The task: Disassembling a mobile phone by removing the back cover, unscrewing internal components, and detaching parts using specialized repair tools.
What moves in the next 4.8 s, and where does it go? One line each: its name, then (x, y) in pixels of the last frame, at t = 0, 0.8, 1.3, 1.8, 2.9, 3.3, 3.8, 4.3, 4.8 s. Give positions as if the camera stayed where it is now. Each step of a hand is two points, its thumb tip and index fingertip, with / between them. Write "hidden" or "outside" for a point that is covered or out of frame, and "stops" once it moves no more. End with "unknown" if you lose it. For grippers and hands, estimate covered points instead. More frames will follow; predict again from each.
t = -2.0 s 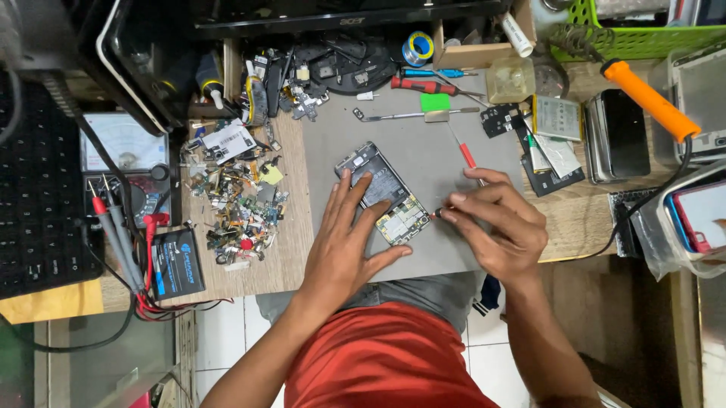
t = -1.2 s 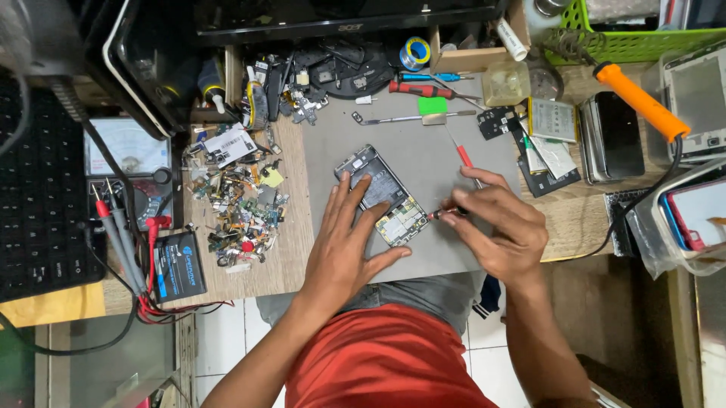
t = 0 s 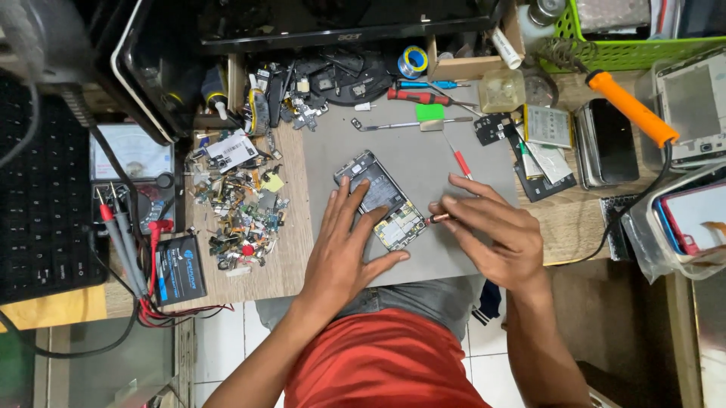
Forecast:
opened smartphone: (380, 201) (383, 201) (386, 199) (364, 177) (382, 197) stops
copper precision screwdriver with red tip: (447, 216) (452, 217) (471, 206) (511, 195) (480, 202) (454, 212) (445, 213) (444, 212) (435, 218)
left hand: (409, 258)/(388, 210) (410, 256)/(389, 208) (415, 244)/(397, 211) (459, 207)/(453, 202) (414, 246)/(410, 226) stops
right hand: (442, 220)/(441, 204) (443, 221)/(444, 200) (463, 208)/(486, 185) (521, 191)/(564, 169) (489, 197)/(515, 177) (453, 205)/(475, 185) (445, 205)/(460, 186) (446, 204)/(463, 184) (428, 220)/(431, 205)

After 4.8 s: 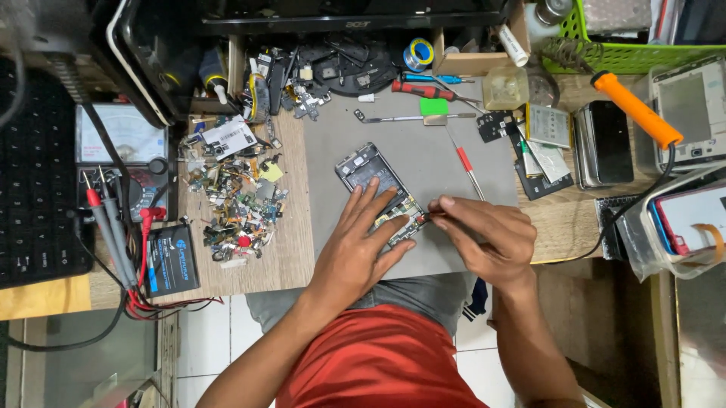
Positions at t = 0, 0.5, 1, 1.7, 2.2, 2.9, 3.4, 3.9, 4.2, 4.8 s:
opened smartphone: (381, 192) (381, 189) (381, 189) (382, 188) (382, 188) (382, 190) (383, 192) (384, 192) (385, 192) (368, 170)
copper precision screwdriver with red tip: (442, 213) (434, 216) (434, 215) (433, 214) (435, 214) (441, 214) (448, 212) (457, 209) (477, 207) (515, 201)
left hand: (416, 243)/(411, 219) (415, 242)/(410, 219) (414, 243)/(410, 219) (416, 248)/(410, 219) (415, 247)/(410, 219) (417, 246)/(411, 220) (417, 247)/(411, 220) (420, 250)/(412, 222) (435, 230)/(429, 211) (454, 191)/(454, 185)
right hand: (434, 214)/(440, 199) (434, 212)/(437, 202) (431, 223)/(423, 214) (430, 217)/(430, 201) (435, 215)/(441, 198) (436, 218)/(441, 201) (438, 217)/(454, 191) (453, 211)/(475, 186) (478, 205)/(516, 177) (517, 198)/(567, 177)

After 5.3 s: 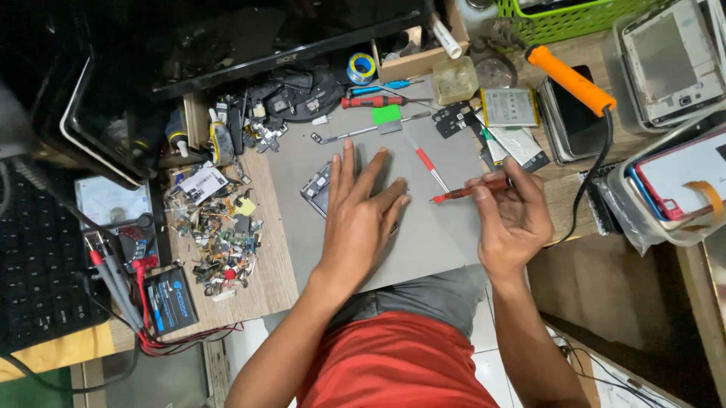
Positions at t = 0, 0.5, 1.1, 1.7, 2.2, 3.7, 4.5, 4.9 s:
opened smartphone: (318, 190) (318, 190) (351, 208) (319, 192) (321, 191) (330, 207) stops
copper precision screwdriver with red tip: (472, 190) (466, 187) (468, 187) (467, 186) (468, 188) (416, 186) (399, 189) (393, 193)
left hand: (407, 198)/(405, 183) (412, 211)/(414, 196) (379, 208)/(382, 193) (406, 215)/(400, 204) (414, 212)/(409, 197) (376, 236)/(362, 216) (366, 227)/(364, 209) unknown
right hand: (479, 186)/(512, 159) (477, 182)/(509, 154) (480, 182)/(511, 155) (476, 180)/(505, 154) (476, 182)/(505, 156) (423, 181)/(447, 149) (394, 186)/(410, 159) (385, 191)/(396, 167)

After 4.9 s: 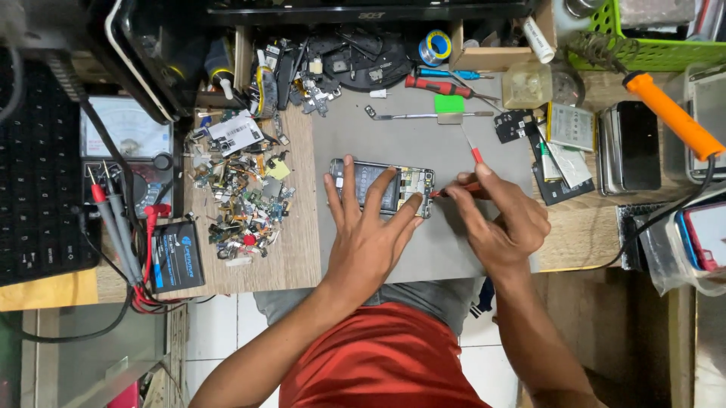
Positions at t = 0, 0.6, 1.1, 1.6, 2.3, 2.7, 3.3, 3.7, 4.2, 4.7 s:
copper precision screwdriver with red tip: (465, 189) (436, 195) (447, 190) (448, 190) (455, 191) (461, 190) (487, 182) (500, 187) (526, 187) (529, 188)
right hand: (453, 185)/(480, 163) (436, 193)/(439, 174) (447, 191)/(451, 166) (444, 192)/(451, 170) (451, 191)/(459, 170) (451, 191)/(469, 165) (498, 180)/(538, 145) (511, 186)/(558, 155) (537, 188)/(586, 165) (539, 188)/(587, 167)

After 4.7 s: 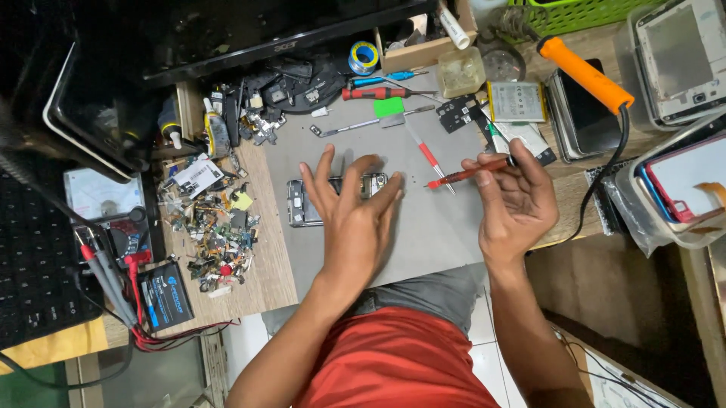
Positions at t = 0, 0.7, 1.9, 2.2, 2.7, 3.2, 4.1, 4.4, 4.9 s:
copper precision screwdriver with red tip: (470, 173) (405, 195) (368, 222) (351, 225) (360, 222) (373, 219) (383, 216) (385, 216) (392, 214)
left hand: (400, 192)/(402, 181) (372, 235)/(372, 224) (364, 234)/(367, 225) (362, 233)/(365, 226) (361, 234)/(365, 227) (363, 233)/(366, 226) (376, 229)/(369, 224) stops
right hand: (480, 172)/(517, 142) (415, 195)/(438, 166) (380, 218)/(381, 209) (380, 231)/(369, 218) (381, 220)/(376, 204) (389, 217)/(392, 194) (393, 214)/(397, 191) (398, 218)/(402, 190) (400, 217)/(408, 188)

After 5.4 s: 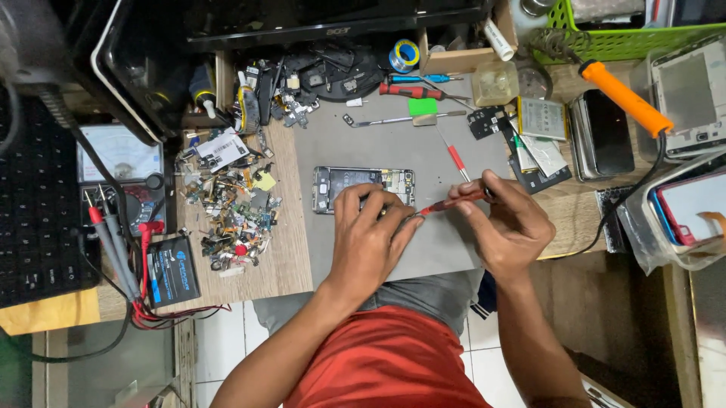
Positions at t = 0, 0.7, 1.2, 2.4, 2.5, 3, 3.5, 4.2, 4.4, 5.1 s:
opened smartphone: (364, 189) (365, 190) (386, 188) (365, 193) (365, 193) (368, 191) (372, 192) (381, 185) (383, 184) (382, 198)
copper precision screwdriver with red tip: (453, 202) (499, 190) (496, 192) (485, 179) stops
left hand: (419, 218)/(410, 217) (448, 188)/(446, 185) (411, 220)/(402, 155) (386, 219)/(378, 156) (386, 218)/(377, 156) (384, 218)/(381, 162) (392, 206)/(380, 158) (403, 187)/(389, 155) (406, 185)/(390, 153) (391, 205)/(366, 188)
right hand: (458, 203)/(487, 171) (509, 180)/(546, 149) (496, 178)/(516, 148) (405, 224)/(391, 171) (403, 223)/(391, 170) (405, 225)/(401, 166) (406, 212)/(413, 175) (420, 198)/(423, 182) (421, 198)/(428, 181) (425, 199)/(426, 191)

